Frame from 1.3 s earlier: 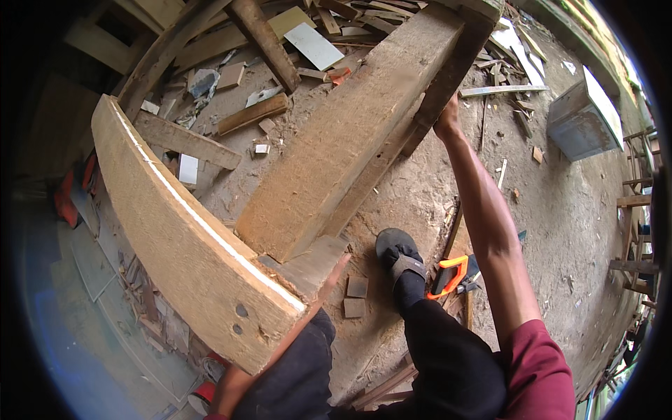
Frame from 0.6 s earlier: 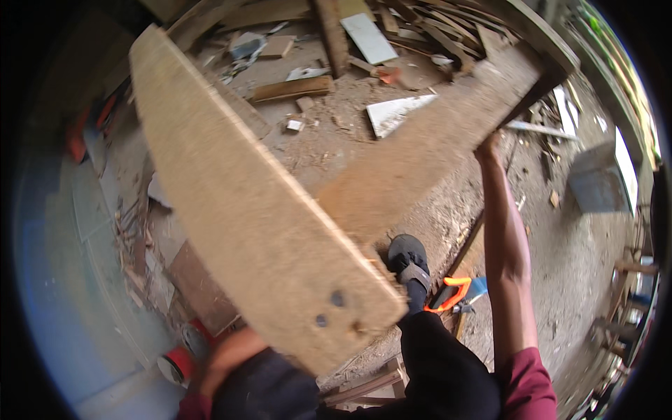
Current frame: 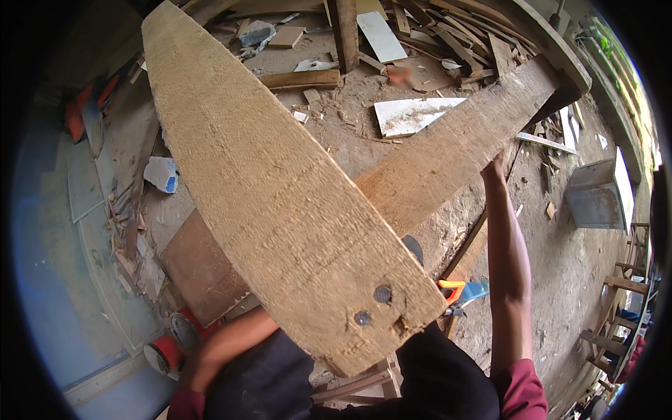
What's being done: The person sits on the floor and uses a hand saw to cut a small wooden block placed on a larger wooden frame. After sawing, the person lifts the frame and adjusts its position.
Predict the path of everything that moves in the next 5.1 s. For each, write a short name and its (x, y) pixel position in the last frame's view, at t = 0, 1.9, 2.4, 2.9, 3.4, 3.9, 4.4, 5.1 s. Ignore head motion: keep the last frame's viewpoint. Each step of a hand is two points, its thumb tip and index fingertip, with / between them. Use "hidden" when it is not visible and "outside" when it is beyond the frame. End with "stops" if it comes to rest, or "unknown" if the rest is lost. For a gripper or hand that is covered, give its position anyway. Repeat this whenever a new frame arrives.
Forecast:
wooden chair frame: (394, 184) (378, 104) (381, 111) stops
narrow wooden crossbar with tenons: hidden (422, 179) (413, 177) (399, 170) (394, 162) (418, 155) (412, 161) (424, 173)
left hand: (367, 258)/(356, 228) (292, 247)/(300, 227) (318, 226)/(320, 212) (330, 209)/(332, 201) (305, 146)/(308, 145) (322, 193)/(321, 179) (326, 204)/(328, 194) (341, 220)/(335, 187)
right hand: (505, 126)/(497, 118) (434, 150)/(417, 150) (419, 137)/(426, 159) (388, 111)/(422, 113) (376, 164)/(384, 130) (385, 177)/(365, 160) (426, 190)/(452, 174) (420, 162)/(418, 163)

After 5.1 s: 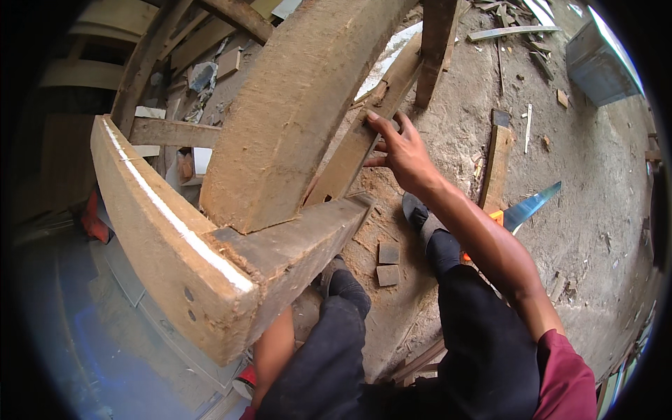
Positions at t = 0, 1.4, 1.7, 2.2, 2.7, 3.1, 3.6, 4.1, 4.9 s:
narrow wooden crossbar with tenons: (368, 126) (375, 131) (376, 127) (385, 130) (385, 130) (385, 130) (385, 130) (385, 130) (390, 108)
left hand: (326, 208)/(315, 178) (349, 251)/(319, 217) (351, 235)/(333, 214) (356, 238)/(333, 212) (352, 240)/(317, 200) (227, 264)/(206, 238) (264, 273)/(227, 238) (307, 263)/(251, 196) (312, 180)/(331, 187)
right hand: (371, 115)/(383, 114) (382, 111)/(381, 108) (384, 111)/(379, 111) (399, 133)/(375, 140) (405, 155)/(408, 154) (433, 141)/(421, 131) (472, 137)/(487, 95) (484, 88)/(504, 79) (391, 94)/(427, 92)

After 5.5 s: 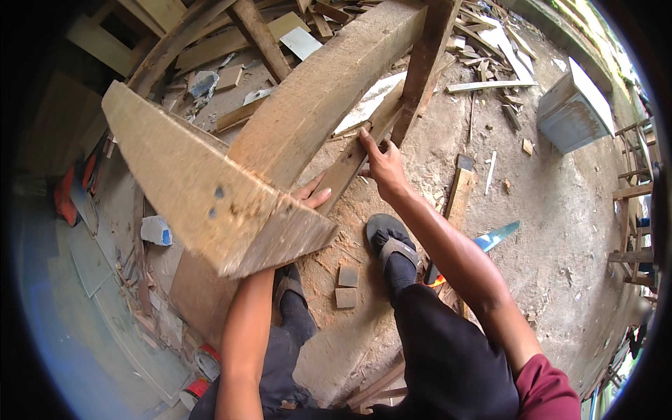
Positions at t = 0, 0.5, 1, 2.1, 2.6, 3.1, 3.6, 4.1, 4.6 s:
wooden chair frame: (294, 115) (294, 115) (302, 115) (273, 104) (282, 110) (297, 113) (299, 107) (285, 106) (266, 178)
narrow wooden crossbar with tenons: (360, 149) (362, 149) (367, 151) (356, 153) (354, 155) (361, 152) (365, 151) (361, 152) (373, 163)
left hand: (326, 199)/(321, 175) (327, 198)/(322, 177) (320, 200)/(324, 182) (329, 242)/(308, 232) (328, 244)/(306, 232) (277, 252)/(277, 237) (201, 257)/(209, 241) unknown
right hand: (365, 131)/(367, 136) (426, 147)/(408, 154) (446, 76)/(426, 71) (436, 75)/(420, 73) (433, 75)/(421, 76) (431, 77)/(418, 74) outside (155, 152)/(192, 77) (177, 154)/(228, 97)

